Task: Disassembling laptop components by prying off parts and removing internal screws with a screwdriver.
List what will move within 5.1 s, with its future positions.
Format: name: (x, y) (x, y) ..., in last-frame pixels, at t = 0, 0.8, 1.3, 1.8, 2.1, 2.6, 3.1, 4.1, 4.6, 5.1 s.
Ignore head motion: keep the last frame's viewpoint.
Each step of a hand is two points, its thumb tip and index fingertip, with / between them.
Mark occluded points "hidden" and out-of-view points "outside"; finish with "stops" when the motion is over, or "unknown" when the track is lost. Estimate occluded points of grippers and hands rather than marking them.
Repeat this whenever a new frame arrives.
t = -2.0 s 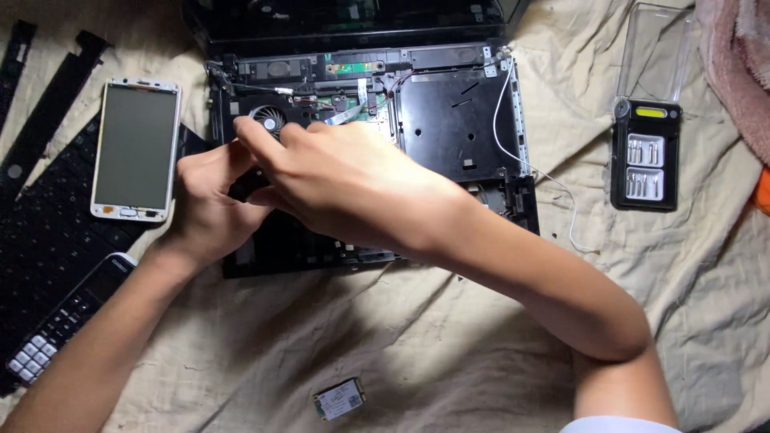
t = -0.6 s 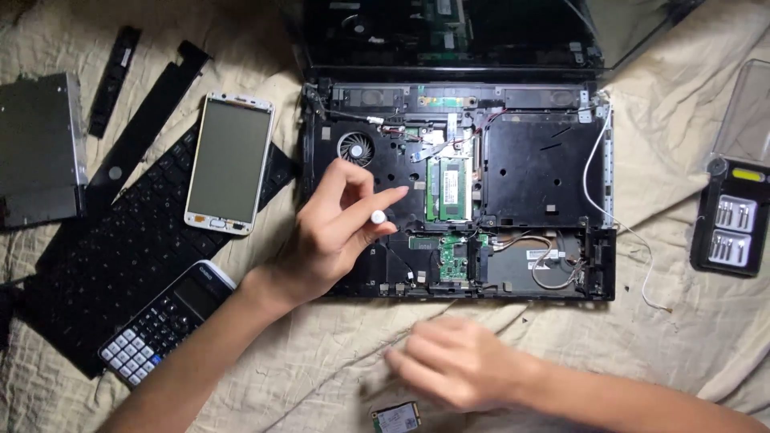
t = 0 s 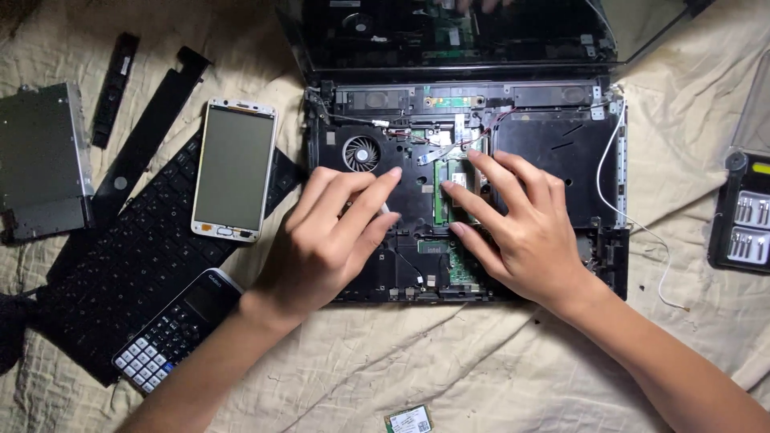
small white screwdriver: (384, 208) (397, 202) (382, 225) hidden hidden hidden hidden hidden hidden hidden
left hand: (392, 208)/(394, 168) (403, 225)/(400, 206) (383, 227)/(409, 203) (383, 233)/(389, 185) (386, 245)/(384, 222) (380, 225)/(398, 236) (394, 243)/(384, 227) (379, 224)/(396, 239) (394, 232)/(383, 232) (386, 221)/(390, 212)
right hand: (452, 223)/(447, 184) (449, 223)/(444, 184) (460, 220)/(452, 196) (394, 231)/(409, 250) (379, 230)/(398, 249) (391, 237)/(403, 258) (376, 225)/(402, 236) (401, 236)/(405, 253) (401, 218)/(399, 230) (408, 218)/(403, 239)

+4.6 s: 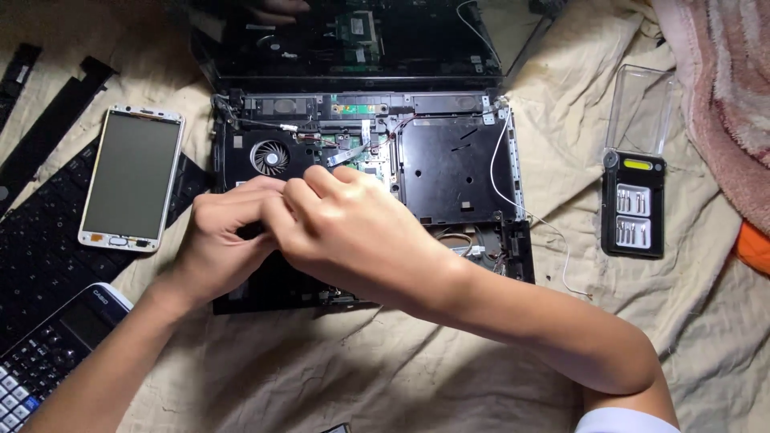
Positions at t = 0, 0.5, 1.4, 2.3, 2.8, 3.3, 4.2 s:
left hand: (298, 223)/(290, 227) (294, 218)/(298, 208) (305, 224)/(298, 219) (306, 229)/(313, 190) (296, 223)/(302, 210) (291, 220)/(288, 206) (247, 203)/(242, 154)
right hand: (299, 204)/(296, 216) (308, 206)/(303, 226) (312, 221)/(305, 236) (307, 231)/(303, 236) (315, 230)/(304, 232) (326, 238)/(285, 208) (411, 100)/(421, 87)

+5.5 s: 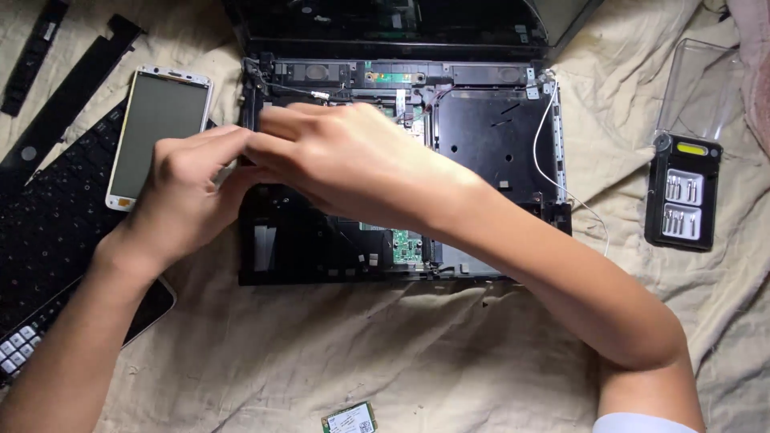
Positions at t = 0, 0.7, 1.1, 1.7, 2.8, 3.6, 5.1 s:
left hand: (277, 162)/(256, 163) (282, 157)/(230, 180) (276, 155)/(242, 177) (283, 162)/(265, 170) (282, 160)/(246, 187) (279, 177)/(268, 160) (266, 174)/(263, 181)
right hand: (262, 173)/(268, 158) (262, 148)/(259, 141) (229, 172)/(271, 138) (253, 154)/(256, 160) (279, 150)/(285, 156) (263, 154)/(274, 170) (268, 165)/(269, 165)

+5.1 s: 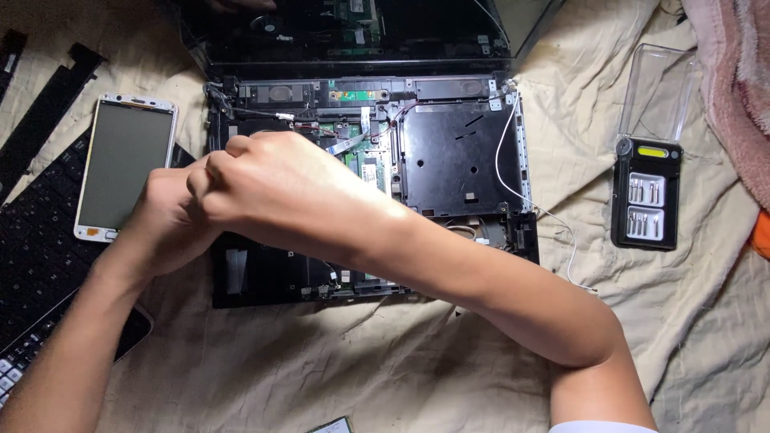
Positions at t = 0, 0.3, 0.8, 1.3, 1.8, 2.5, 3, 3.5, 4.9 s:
left hand: (235, 193)/(231, 201) (222, 182)/(229, 193) (229, 198)/(214, 210) (242, 192)/(243, 184) (206, 200)/(183, 215) (252, 205)/(256, 140) (244, 212)/(240, 187) (251, 226)/(253, 204) (258, 223)/(211, 234)
right hand: (229, 190)/(230, 190) (218, 190)/(225, 203) (221, 204)/(233, 213) (228, 182)/(230, 197) (215, 194)/(214, 192) (232, 192)/(223, 196) (244, 217)/(214, 192) (241, 221)/(250, 213) (239, 187)/(245, 201)

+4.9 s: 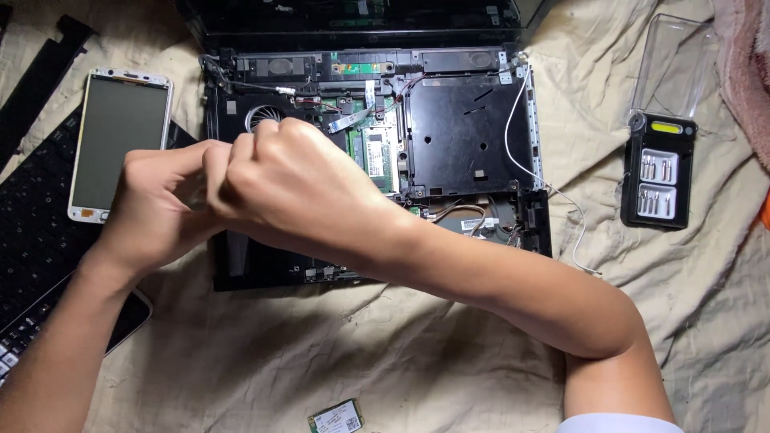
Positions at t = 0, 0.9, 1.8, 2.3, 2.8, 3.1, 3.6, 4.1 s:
left hand: (263, 204)/(214, 215) (240, 201)/(205, 219) (228, 195)/(200, 229) (249, 206)/(230, 192) (230, 192)/(191, 226) (243, 184)/(235, 196) (221, 190)/(186, 221) (244, 194)/(245, 188)
right hand: (243, 165)/(249, 179) (213, 192)/(228, 180) (224, 216)/(247, 228) (227, 181)/(246, 211) (201, 218)/(237, 210) (236, 181)/(242, 207) (217, 200)/(213, 200) (220, 202)/(231, 236)

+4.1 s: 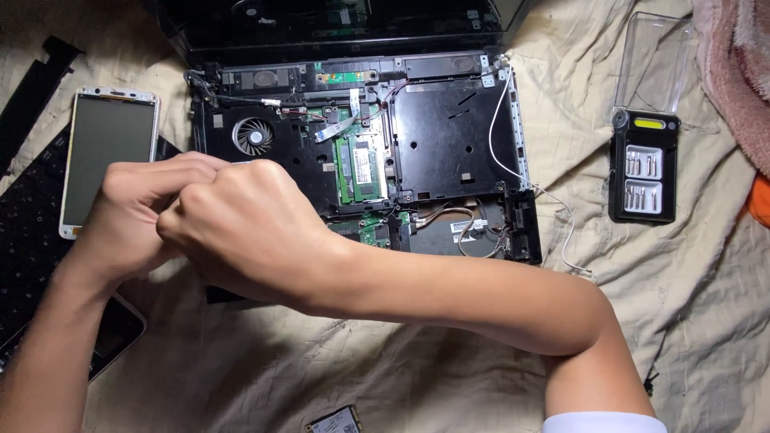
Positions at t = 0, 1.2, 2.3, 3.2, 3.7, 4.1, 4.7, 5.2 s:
small white screwdriver: hidden hidden hidden (179, 222) (318, 189) (453, 157) (525, 138) (516, 145)
left hand: (230, 206)/(231, 200) (224, 203)/(195, 225) (220, 204)/(256, 177) (216, 221)/(240, 173) (225, 233)/(247, 170) (260, 221)/(270, 170) (430, 242)/(421, 170) (403, 220)/(421, 172)
right hand: (206, 215)/(218, 248) (201, 200)/(201, 212) (195, 209)/(201, 228) (226, 211)/(208, 213) (231, 218)/(230, 212) (435, 168)/(441, 170) (518, 116)/(514, 124) (508, 124)/(506, 129)

